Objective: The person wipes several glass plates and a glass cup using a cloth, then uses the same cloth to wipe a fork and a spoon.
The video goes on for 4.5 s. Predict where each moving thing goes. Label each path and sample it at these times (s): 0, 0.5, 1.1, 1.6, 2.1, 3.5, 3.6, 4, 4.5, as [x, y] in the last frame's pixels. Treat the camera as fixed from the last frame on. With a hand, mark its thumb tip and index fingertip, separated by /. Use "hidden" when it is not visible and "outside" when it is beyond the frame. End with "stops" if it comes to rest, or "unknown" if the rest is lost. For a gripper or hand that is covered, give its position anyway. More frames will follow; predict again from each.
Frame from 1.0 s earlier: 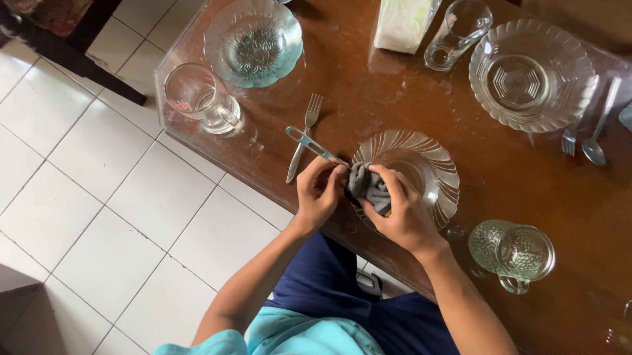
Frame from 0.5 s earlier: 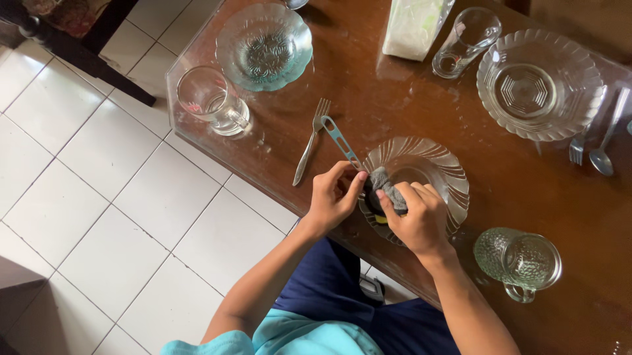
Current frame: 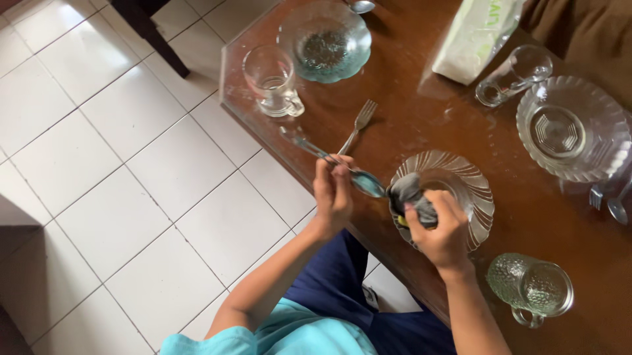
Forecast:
metal spoon with slotted handle: [333, 161] [318, 159] [337, 151] [336, 156] [378, 187] [383, 181] [383, 182] [356, 169] [350, 158]
gray and yellow cloth: [411, 200] [370, 186] [371, 185] [395, 189] [413, 168] [440, 164] [445, 168] [412, 195] [401, 205]
left hand: [347, 165]/[350, 164] [327, 167]/[328, 164] [346, 175]/[352, 164] [335, 165]/[338, 157] [365, 198]/[372, 186] [369, 186]/[371, 181] [363, 188]/[368, 182] [340, 159]/[348, 153] [360, 167]/[369, 169]
right hand: [408, 201]/[421, 195] [360, 193]/[377, 171] [365, 186]/[369, 177] [390, 193]/[392, 186] [416, 166]/[417, 149] [428, 165]/[441, 151] [434, 160]/[454, 154] [398, 179]/[417, 174] [385, 191]/[396, 177]

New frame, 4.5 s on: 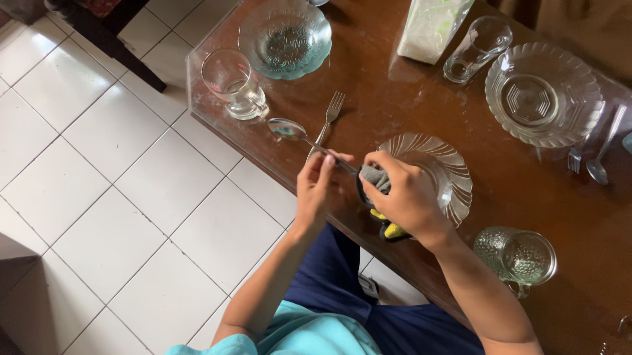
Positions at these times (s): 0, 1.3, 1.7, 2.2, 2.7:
metal spoon with slotted handle: [324, 151] [356, 184] [360, 187] [353, 182] [357, 180]
gray and yellow cloth: [377, 192] [380, 184] [396, 175] [383, 162] [394, 162]
left hand: [335, 159]/[344, 160] [354, 193]/[361, 180] [355, 195]/[363, 187] [350, 189]/[361, 181] [352, 189]/[362, 184]
right hand: [361, 180]/[369, 165] [374, 170]/[378, 165] [396, 158]/[401, 151] [376, 167]/[375, 152] [394, 159]/[394, 148]

